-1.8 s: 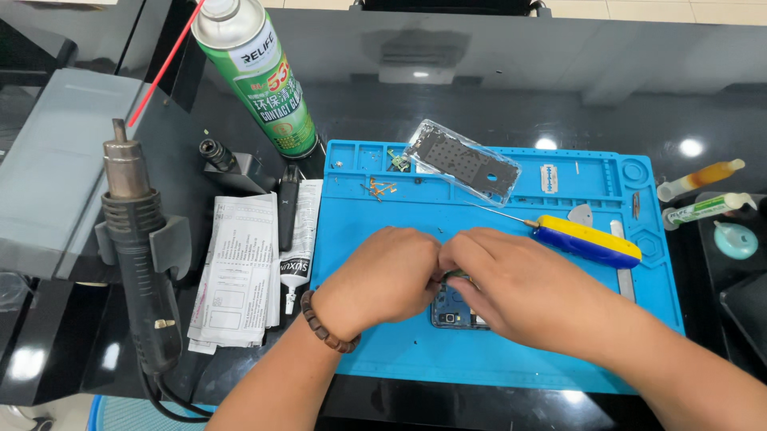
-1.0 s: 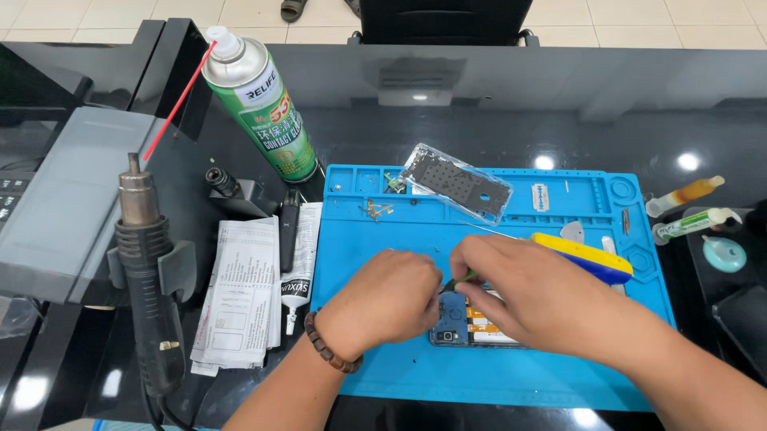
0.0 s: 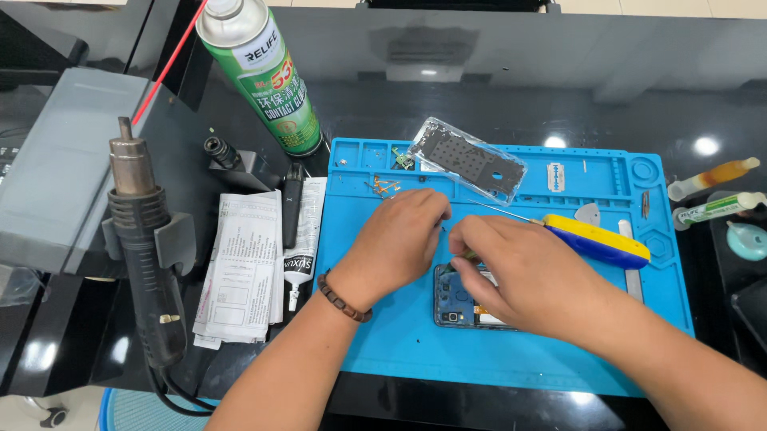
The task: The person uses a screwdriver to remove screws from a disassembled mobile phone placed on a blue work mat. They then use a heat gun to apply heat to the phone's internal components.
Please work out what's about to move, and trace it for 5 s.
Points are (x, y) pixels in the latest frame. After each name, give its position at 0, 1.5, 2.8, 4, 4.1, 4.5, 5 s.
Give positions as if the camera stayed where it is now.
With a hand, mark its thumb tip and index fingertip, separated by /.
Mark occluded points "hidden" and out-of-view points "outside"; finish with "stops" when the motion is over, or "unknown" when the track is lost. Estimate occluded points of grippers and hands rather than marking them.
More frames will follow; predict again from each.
green precision screwdriver: (470, 256) hidden hidden (454, 263) (456, 258) stops
left hand: (432, 224)/(442, 226) (454, 271)/(433, 266) (451, 282)/(457, 271) (429, 267)/(423, 273) (433, 270)/(419, 278) (433, 269)/(429, 271) (435, 273)/(428, 276)
right hand: (461, 266)/(466, 259) (447, 262)/(445, 251) (448, 269)/(436, 248) (459, 272)/(442, 250) (440, 277)/(449, 238) (459, 272)/(448, 253) (461, 274)/(447, 257)

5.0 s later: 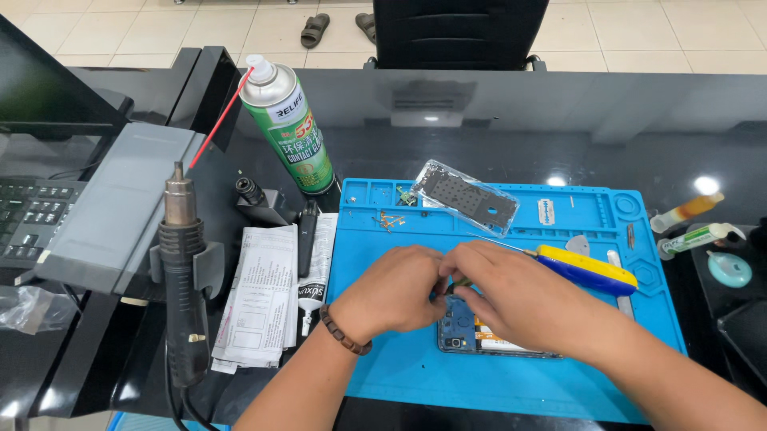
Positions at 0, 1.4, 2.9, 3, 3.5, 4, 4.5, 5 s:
green precision screwdriver: (460, 283) (542, 259) (510, 324) (508, 324) (507, 333) (506, 337) (486, 340) (483, 344)
left hand: (437, 299)/(431, 302) (439, 276)/(434, 284) (455, 319)/(456, 291) (454, 319)/(460, 288) (455, 322)/(467, 287) (453, 324)/(470, 292) (482, 355)/(482, 361) (505, 364)/(467, 343)
right hand: (460, 298)/(447, 282) (535, 264)/(542, 250) (485, 315)/(484, 312) (486, 314)/(482, 314) (485, 328)/(486, 327) (487, 329)/(488, 328) (482, 346)/(486, 332) (488, 357)/(480, 343)

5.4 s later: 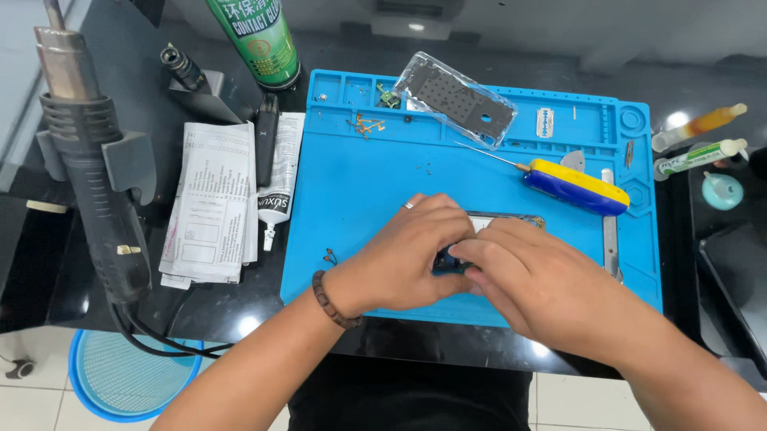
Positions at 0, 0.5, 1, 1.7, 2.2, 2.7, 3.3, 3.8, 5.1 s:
green precision screwdriver: (465, 266) (480, 263) hidden hidden (497, 259) (566, 185) (485, 243) (468, 249) (434, 263)
left hand: (482, 284)/(453, 263) (479, 277)/(483, 270) (494, 288)/(463, 260) (462, 266)/(449, 261) (464, 260)/(451, 265) (460, 254)/(456, 261) (415, 166)/(426, 155) (408, 156)/(417, 152) (434, 275)/(436, 256)
right hand: (469, 283)/(456, 258) (479, 269)/(469, 253) (468, 267)/(472, 260) (468, 265)/(490, 262) (488, 274)/(488, 262) (543, 186)/(570, 172) (469, 239)/(469, 225) (453, 250)/(450, 239) (433, 268)/(418, 252)

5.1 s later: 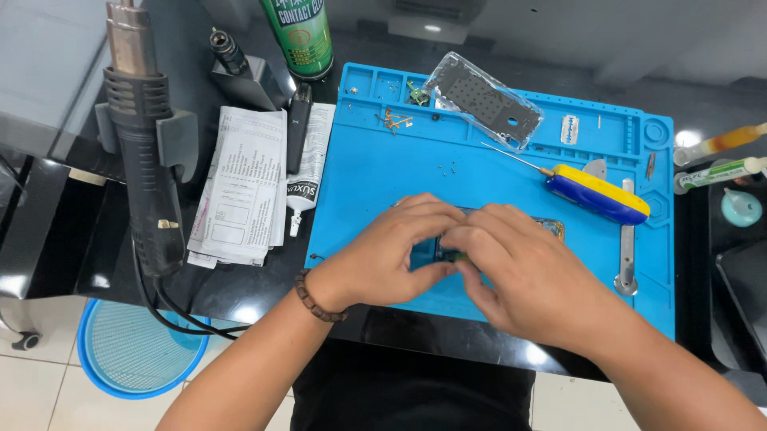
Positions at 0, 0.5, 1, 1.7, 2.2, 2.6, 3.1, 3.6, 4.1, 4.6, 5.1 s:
green precision screwdriver: (460, 257) (457, 255) (457, 251) (459, 252) (460, 253) (465, 253) (595, 181) (589, 192) (576, 196) (587, 194) (609, 193)
left hand: (458, 269)/(460, 251) (443, 266)/(460, 241) (437, 265)/(436, 250) (450, 261)/(437, 258) (445, 257)/(437, 263) (447, 257)/(435, 267) (446, 255)/(430, 266) (452, 264)/(446, 259) (443, 257)/(431, 269) (443, 180)/(459, 179) (507, 293)/(541, 220)
right hand: (458, 262)/(445, 245) (456, 265)/(451, 248) (459, 260)/(454, 245) (448, 257)/(473, 250) (461, 262)/(454, 249) (466, 256)/(469, 254) (579, 181)/(602, 163) (574, 193)/(596, 179) (561, 200)/(579, 184) (569, 195)/(593, 178) (588, 185)/(617, 168)

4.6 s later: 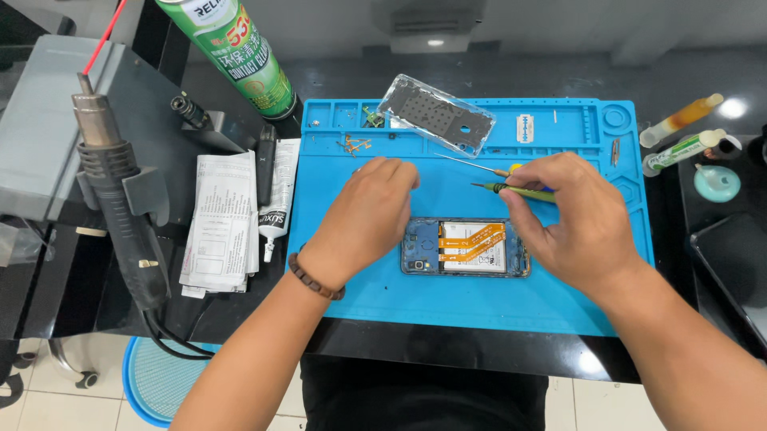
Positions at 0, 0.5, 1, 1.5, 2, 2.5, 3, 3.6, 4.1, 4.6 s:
green precision screwdriver: (521, 192) (539, 188) (528, 204) (506, 211) (497, 217) (478, 219) stops
opened blue mobile phone: (465, 247) (465, 248) (414, 250) stops
left hand: (397, 195)/(411, 192) (472, 296)/(489, 222) (417, 279)/(424, 235) (453, 215)/(467, 205) (452, 211)/(465, 209) (483, 230)/(453, 229) (481, 233)/(461, 228) (468, 232)/(477, 222) (474, 236)/(487, 216) (466, 237)/(485, 225)
right hand: (506, 194)/(522, 176) (521, 182)/(539, 164) (518, 193)/(516, 173) (498, 203)/(494, 181) (485, 211)/(483, 196) (475, 230)/(473, 212) (471, 232)/(474, 205) (466, 231)/(462, 177) (482, 230)/(468, 188) (464, 239)/(464, 186)

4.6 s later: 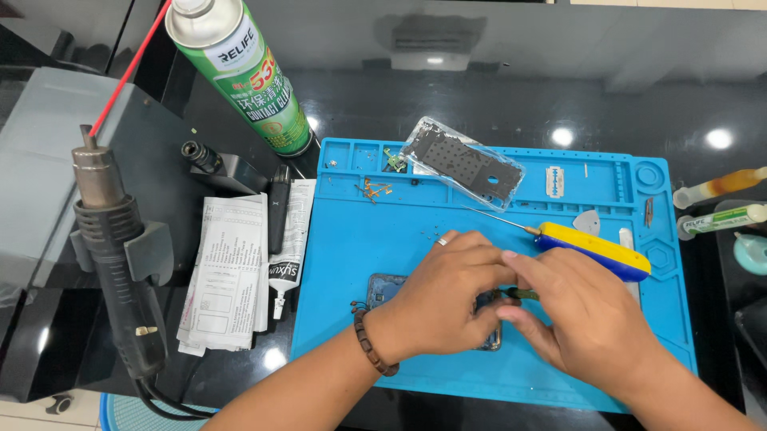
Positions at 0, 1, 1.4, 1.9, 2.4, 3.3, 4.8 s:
green precision screwdriver: (520, 293) (536, 291) (542, 290) (541, 290) (534, 291) (585, 266) (595, 270)
left hand: (501, 304)/(521, 293) (510, 309)/(514, 302) (509, 303)/(512, 283) (495, 291)/(493, 289) (497, 289)/(497, 293) (481, 278)/(486, 293) (489, 285)/(491, 307)
right hand: (501, 312)/(505, 255) (513, 308)/(507, 281) (511, 292)/(526, 275) (510, 294)/(528, 275) (523, 308)/(527, 283) (577, 260)/(605, 236) (573, 263)/(601, 235)

